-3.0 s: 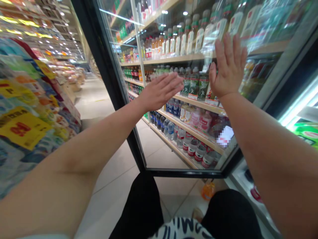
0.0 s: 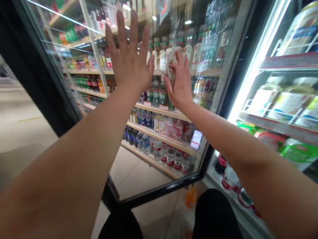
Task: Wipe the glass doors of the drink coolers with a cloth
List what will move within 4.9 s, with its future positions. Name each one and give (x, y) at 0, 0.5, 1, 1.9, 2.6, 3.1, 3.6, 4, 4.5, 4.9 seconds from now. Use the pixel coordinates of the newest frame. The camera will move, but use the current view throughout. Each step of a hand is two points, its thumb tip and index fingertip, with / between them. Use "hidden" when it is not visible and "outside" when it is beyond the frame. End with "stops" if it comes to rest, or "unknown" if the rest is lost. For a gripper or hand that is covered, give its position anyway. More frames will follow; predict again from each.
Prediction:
off-white cleaning cloth: (172, 63) (155, 31) (179, 43) (177, 41) (168, 45) (169, 48) (163, 49) (165, 48) (173, 48) (176, 49)
left hand: (154, 60)/(153, 24) (152, 63)/(149, 24) (153, 59)/(148, 27) (151, 61)/(149, 27) (148, 60)/(147, 26) (148, 62)/(146, 27) (149, 59)/(147, 27) stops
right hand: (167, 75)/(166, 64) (160, 44)/(154, 17) (173, 44)/(176, 22) (175, 54)/(176, 29) (170, 61)/(166, 35) (172, 63)/(167, 40) (165, 70)/(157, 49) (169, 69)/(162, 47) (174, 65)/(171, 43) (177, 64)/(176, 42)

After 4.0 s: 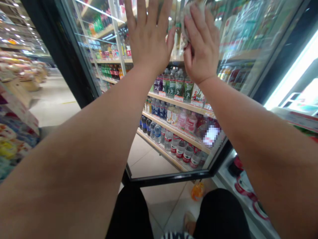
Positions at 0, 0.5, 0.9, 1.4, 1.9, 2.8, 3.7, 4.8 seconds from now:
off-white cleaning cloth: (190, 17) (199, 17) (203, 18) (188, 23) (185, 28) (198, 22) (191, 25) (191, 27)
left hand: (167, 35)/outside (167, 33)/outside (168, 34)/outside (167, 32)/outside (162, 38)/outside (161, 41)/outside (168, 35)/outside (164, 38)/outside
right hand: (191, 47)/(185, 16) (198, 40)/(198, 10) (201, 39)/(205, 8) (190, 50)/(184, 21) (187, 55)/(179, 26) (197, 46)/(195, 15) (192, 48)/(188, 20) (195, 46)/(192, 19)

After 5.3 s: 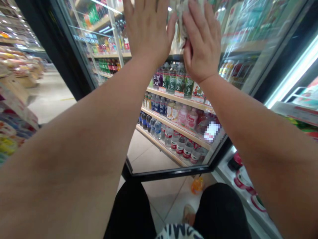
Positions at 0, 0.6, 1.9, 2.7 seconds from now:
off-white cleaning cloth: (186, 16) (193, 17) (188, 20) (196, 4)
right hand: (192, 41)/(187, 10) (198, 33)/(195, 4) (195, 39)/(192, 6) (200, 20)/outside

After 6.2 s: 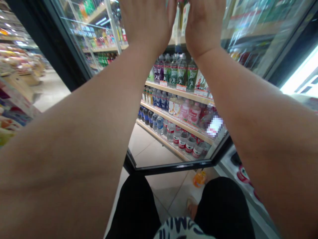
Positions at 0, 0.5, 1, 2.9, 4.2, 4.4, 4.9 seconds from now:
off-white cleaning cloth: hidden hidden hidden hidden outside outside (202, 3)
left hand: outside outside outside outside outside (171, 20)/outside (178, 26)/(203, 4)

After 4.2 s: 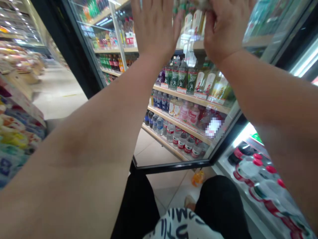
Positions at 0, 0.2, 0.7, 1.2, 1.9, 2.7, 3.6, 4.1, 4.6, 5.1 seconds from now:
off-white cleaning cloth: (205, 4) outside (203, 23) (174, 12) (190, 20) (182, 22) (196, 68) (192, 59) (180, 26) (179, 63)
left hand: (179, 17)/outside (176, 34)/outside (182, 40)/(203, 23) (171, 22)/(179, 16) (194, 21)/(193, 23) (184, 30)/(190, 27) (200, 52)/(203, 56) (197, 59)/(198, 60) (183, 37)/(184, 35) (181, 52)/(183, 54)
right hand: (206, 16)/outside (221, 15)/outside (191, 44)/outside (204, 62)/(215, 31) (205, 60)/(213, 33) (207, 59)/(214, 33) (205, 60)/(211, 34) (206, 60)/(213, 35) (209, 59)/(214, 34) (209, 61)/(213, 34)

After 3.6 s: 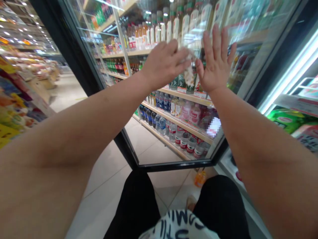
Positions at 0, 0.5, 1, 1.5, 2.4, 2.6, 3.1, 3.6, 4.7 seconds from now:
off-white cleaning cloth: (188, 68) (184, 59) (169, 29) (172, 64) (174, 47) (179, 63) (181, 39) (187, 47) (178, 39)
left hand: (189, 52)/(195, 56) (187, 59)/(190, 60) (172, 39)/(176, 37) (172, 53)/(176, 54) (175, 51)/(178, 49) (179, 59)/(181, 59) (182, 41)/(187, 41) (189, 45)/(194, 46) (174, 47)/(182, 17)
right hand: (196, 59)/(202, 33) (197, 59)/(204, 34) (200, 58)/(204, 34) (200, 60)/(203, 34) (198, 60)/(206, 35) (198, 62)/(205, 36) (198, 61)/(206, 35) (198, 60)/(206, 36) (175, 53)/outside

